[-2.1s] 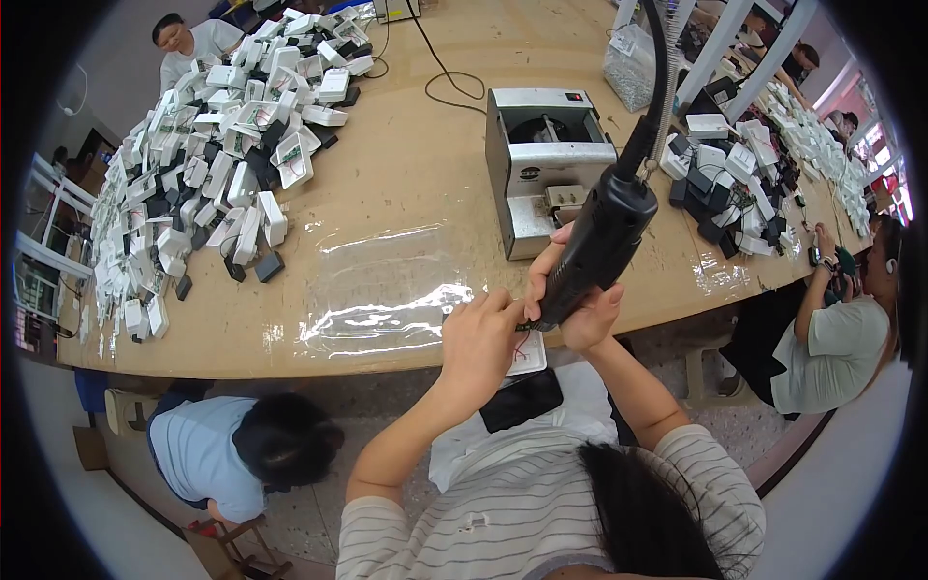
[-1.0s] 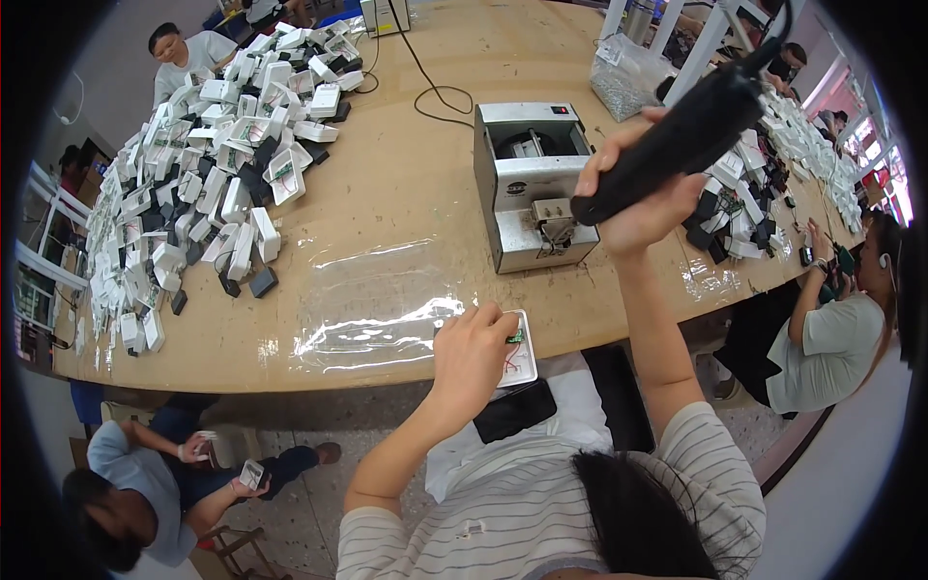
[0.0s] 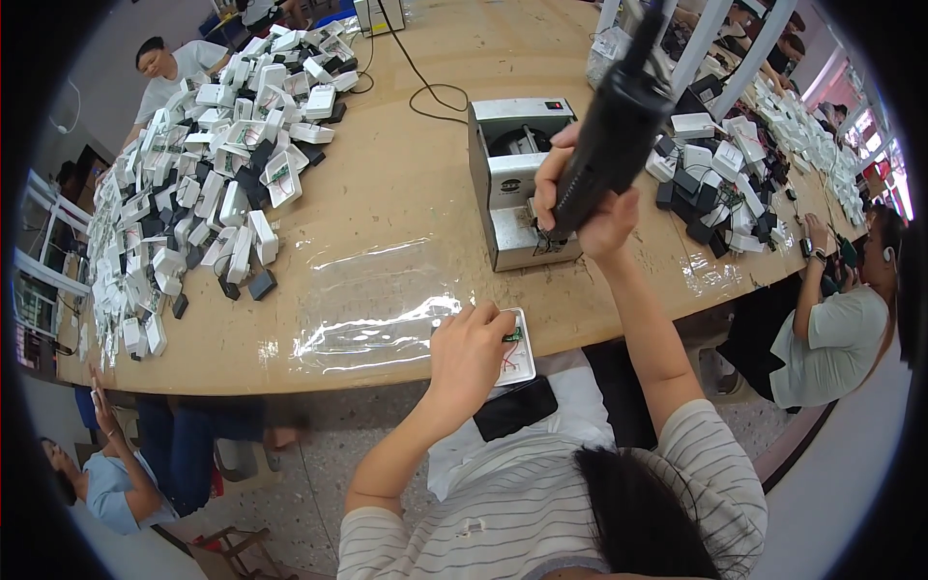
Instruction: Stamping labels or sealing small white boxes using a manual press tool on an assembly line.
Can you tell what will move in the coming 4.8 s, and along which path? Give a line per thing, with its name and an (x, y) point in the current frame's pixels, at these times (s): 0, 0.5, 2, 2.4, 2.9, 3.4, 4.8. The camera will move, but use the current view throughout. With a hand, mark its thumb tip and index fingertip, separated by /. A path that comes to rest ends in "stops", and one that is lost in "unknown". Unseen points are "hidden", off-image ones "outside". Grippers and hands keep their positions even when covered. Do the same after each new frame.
black electric screwdriver: (609, 145) (626, 206) (581, 274) (532, 214) stops
white box with circuit board: (513, 347) (514, 348) (512, 361) (311, 215) (241, 175) stops
white box with circuit board: hidden hidden hidden (686, 159) (683, 154) (714, 141) (506, 358)
left hand: (507, 345)/(506, 332) (507, 344)/(506, 331) (507, 347)/(504, 337) (305, 229)/(306, 198) (442, 311)/(441, 271) (529, 380)/(546, 346) (444, 340)/(467, 313)
right hand: (645, 191)/(556, 128) (656, 258)/(570, 176) (604, 320)/(524, 261) (615, 233)/(588, 203) (640, 170)/(643, 160) (721, 148)/(717, 148) (516, 396)/(528, 375)

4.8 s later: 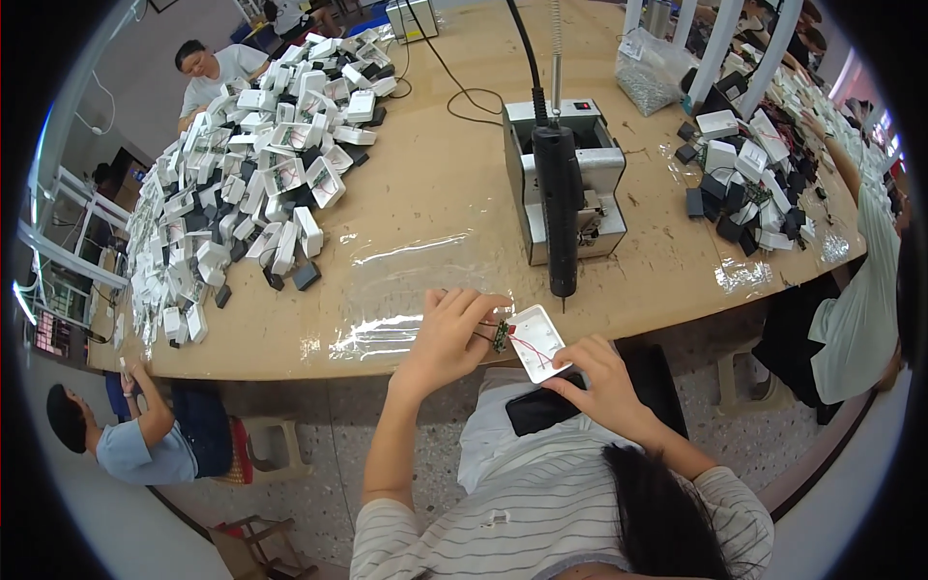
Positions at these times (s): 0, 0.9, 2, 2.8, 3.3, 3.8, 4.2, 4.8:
black electric screwdriver: (558, 203) (558, 203) (558, 203) (717, 210) (650, 130) (633, 135) (639, 143) (617, 243)
left hand: (481, 330)/(503, 304) (514, 351)/(519, 327) (542, 340)/(529, 326) (546, 339)/(537, 324) (546, 333)/(536, 320) (546, 334)/(535, 321) (545, 334)/(537, 319) (550, 336)/(542, 319)
right hand: (548, 387)/(560, 366) (535, 377)/(530, 330) (537, 378)/(556, 317) (652, 216)/(666, 177) (698, 158)/(605, 127) (675, 162)/(589, 136) (665, 189)/(589, 145) (641, 297)/(562, 255)

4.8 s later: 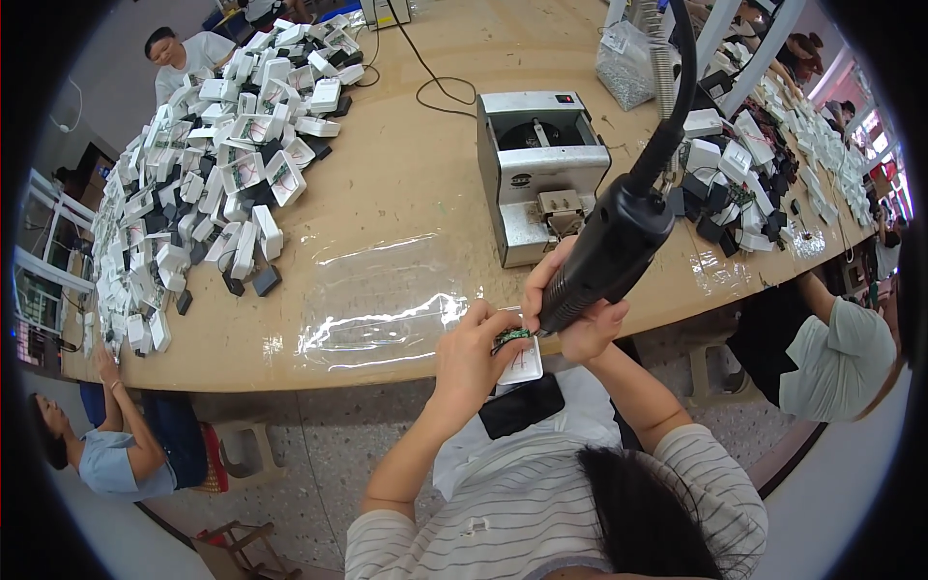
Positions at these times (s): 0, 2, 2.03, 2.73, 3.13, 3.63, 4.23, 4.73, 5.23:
black electric screwdriver: (606, 254) (547, 206) stops
white box with circuit board: (519, 352) (280, 135) (284, 107) (325, 129) stops
white box with circuit board: hidden (749, 161) (749, 161) (772, 125) (683, 150) (742, 142) (719, 187) (695, 245) (704, 232)
white box with circuit board: hidden (722, 155) (722, 155) (722, 155) (647, 198) (725, 220) (704, 276) (675, 274) (656, 277)
left hand: (525, 341)/(517, 324) (292, 196)/(283, 142) (293, 195)/(280, 137) (541, 352)/(564, 307) (578, 387)/(597, 347) (617, 377)/(638, 326) (669, 251)/(664, 221) (655, 226)/(642, 216) (654, 260)/(644, 244)
right hand: (631, 313)/(542, 261) (655, 196)/(661, 178) (681, 179)/(691, 164) (748, 134)/(770, 128) (676, 168)/(694, 144) (738, 159)/(752, 139) (726, 208)/(738, 179) (700, 246)/(701, 221) (701, 248)/(707, 216)

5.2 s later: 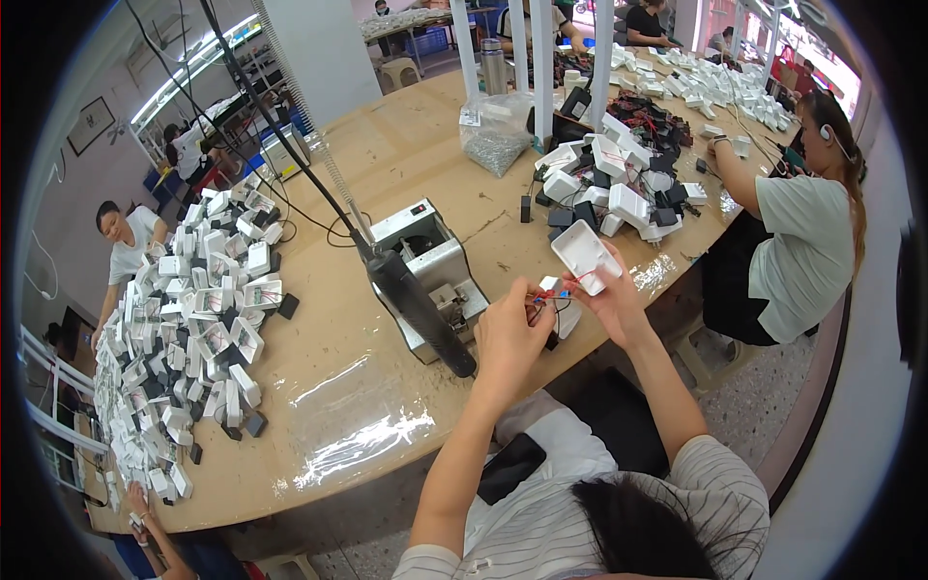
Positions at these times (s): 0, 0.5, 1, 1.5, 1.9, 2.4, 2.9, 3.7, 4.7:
black electric screwdriver: (419, 310) (419, 310) (419, 310) (419, 310) (419, 310) (419, 310) (419, 310) (416, 299) (456, 226)
white box with circuit board: (586, 257) (577, 284) (611, 261) (531, 338) (466, 426) (440, 439) (457, 432) (463, 430) (464, 430)
white box with circuit board: (563, 316) (565, 327) (504, 247) (510, 262) stops
left hand: (550, 305)/(536, 295) (550, 311)/(536, 301) (567, 279)/(544, 248) (501, 391)/(491, 361) (435, 460)/(429, 429) (423, 434)/(421, 412) (452, 433)/(439, 419) (468, 428)/(455, 419) (469, 428)/(456, 418)
right hand: (591, 272)/(592, 238) (571, 311)/(581, 256) (595, 295)/(627, 239) (532, 384)/(542, 317) (475, 464)/(495, 419) (466, 470)/(441, 435) (488, 457)/(476, 417) (433, 337)/(443, 298) (512, 220)/(434, 214)

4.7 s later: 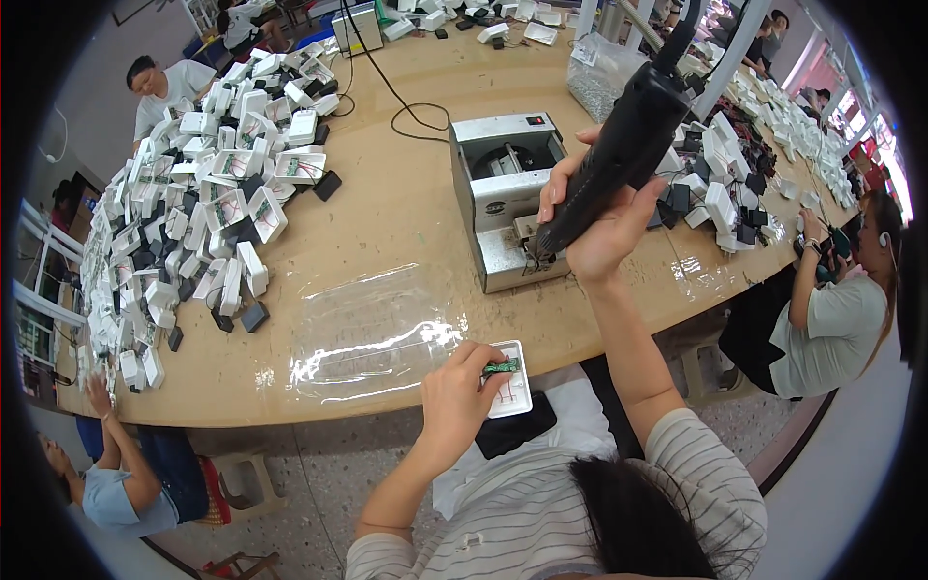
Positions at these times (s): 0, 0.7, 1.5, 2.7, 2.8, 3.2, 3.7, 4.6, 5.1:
black electric screwdriver: (615, 157) (605, 169) (581, 292) (679, 188) (666, 163) (571, 130) stops
white box with circuit board: (506, 378) (514, 371) (516, 377) (253, 202) (243, 191) stops
white box with circuit board: (603, 214) (603, 214) (603, 214) (603, 214) (603, 214) (602, 232) (546, 389) (487, 385) (487, 364)
left hand: (508, 376)/(498, 362) (511, 370)/(501, 357) (512, 366)/(501, 355) (274, 247)/(259, 209) (336, 266)/(320, 223) (537, 372)/(542, 343) (510, 335)/(569, 362) (497, 371)/(496, 336) (456, 359)/(450, 341)
right hand: (673, 178)/(571, 132) (645, 219)/(556, 155) (611, 346)/(529, 281) (664, 217)/(693, 202) (650, 224)/(672, 216) (617, 259)/(619, 250) (591, 392)/(589, 392) (498, 406)/(505, 382) (500, 400)/(502, 373)

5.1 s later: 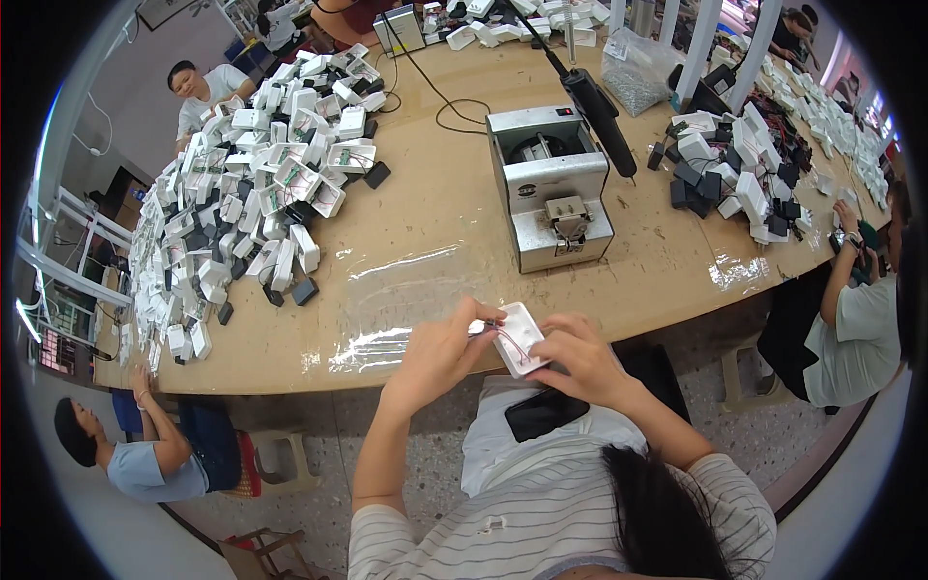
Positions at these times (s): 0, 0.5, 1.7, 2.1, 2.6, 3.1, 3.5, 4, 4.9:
black electric screwdriver: (600, 120) (600, 120) (600, 120) (600, 115) (671, 106) (619, 125) (613, 138) (605, 144) (609, 251)
white box with circuit board: (519, 339) (533, 348) (540, 348) stops
left hand: (490, 333)/(486, 316) (520, 339)/(531, 312) (537, 341)/(535, 329) stops
right hand: (532, 378)/(534, 350) (540, 384)/(529, 360) (558, 381)/(556, 320) (614, 152)/(630, 118) (638, 118)/(654, 99) (680, 120)/(583, 105) (662, 141)/(577, 120) (585, 170)/(594, 129) (604, 319)/(563, 239)

